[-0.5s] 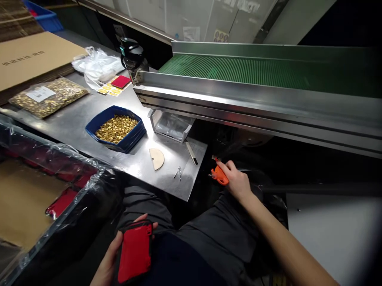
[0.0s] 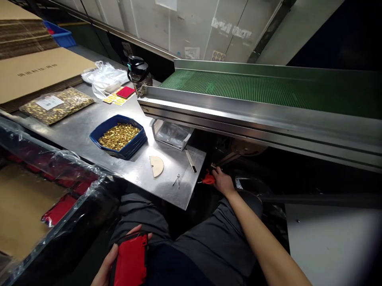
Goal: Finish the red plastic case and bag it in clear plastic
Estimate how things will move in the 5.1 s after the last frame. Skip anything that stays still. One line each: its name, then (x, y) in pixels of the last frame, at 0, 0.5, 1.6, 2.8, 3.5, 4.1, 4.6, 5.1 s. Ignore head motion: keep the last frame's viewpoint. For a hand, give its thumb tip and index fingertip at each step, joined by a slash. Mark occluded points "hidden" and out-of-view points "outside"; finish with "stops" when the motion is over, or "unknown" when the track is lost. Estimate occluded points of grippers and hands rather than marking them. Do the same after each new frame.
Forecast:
red plastic case with black trim: (131, 260) (132, 259) (139, 244) (148, 170) stops
orange air blow gun: (209, 179) (211, 173) stops
small clear plastic bag: hidden hidden hidden hidden (203, 203) (208, 212) (197, 209) (186, 214)
beige semicircular piece: (157, 165) (157, 165) (154, 165) (172, 164) stops
left hand: (117, 237)/(133, 228) (119, 239)/(135, 228) (126, 224)/(142, 214) (141, 167)/(144, 157) (200, 202)/(201, 207) (204, 200)/(202, 204) (201, 218)/(189, 216) (183, 215)/(174, 213)
right hand: (212, 179)/(213, 174) (213, 176)/(216, 170) (158, 175)/(155, 167) (154, 136)/(156, 131) (212, 197)/(217, 187) (225, 204)/(216, 196) (196, 210)/(199, 217) (192, 218)/(197, 221)

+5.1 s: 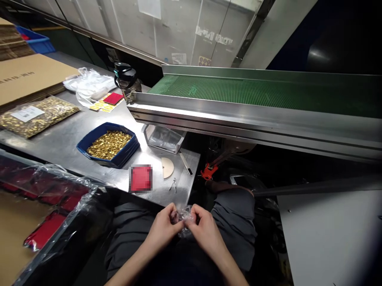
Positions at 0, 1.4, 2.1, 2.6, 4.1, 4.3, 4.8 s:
red plastic case with black trim: (141, 178) (147, 239) (158, 240) (158, 233) (140, 270) (137, 268) (135, 254)
small clear plastic bag: (185, 218) (144, 227) (149, 234) (157, 231) (141, 267) (140, 266) (134, 249)
left hand: (182, 219)/(173, 219) (133, 224)/(135, 245) (134, 239)/(138, 237) (161, 250)/(165, 255) (131, 255)/(154, 238) (113, 245)/(148, 232) (142, 271)/(127, 247)
right hand: (192, 220)/(196, 223) (161, 251)/(153, 253) (166, 247)/(165, 251) (169, 246)/(166, 249) (159, 245)/(156, 227) (155, 238)/(157, 245) (141, 244)/(146, 245)

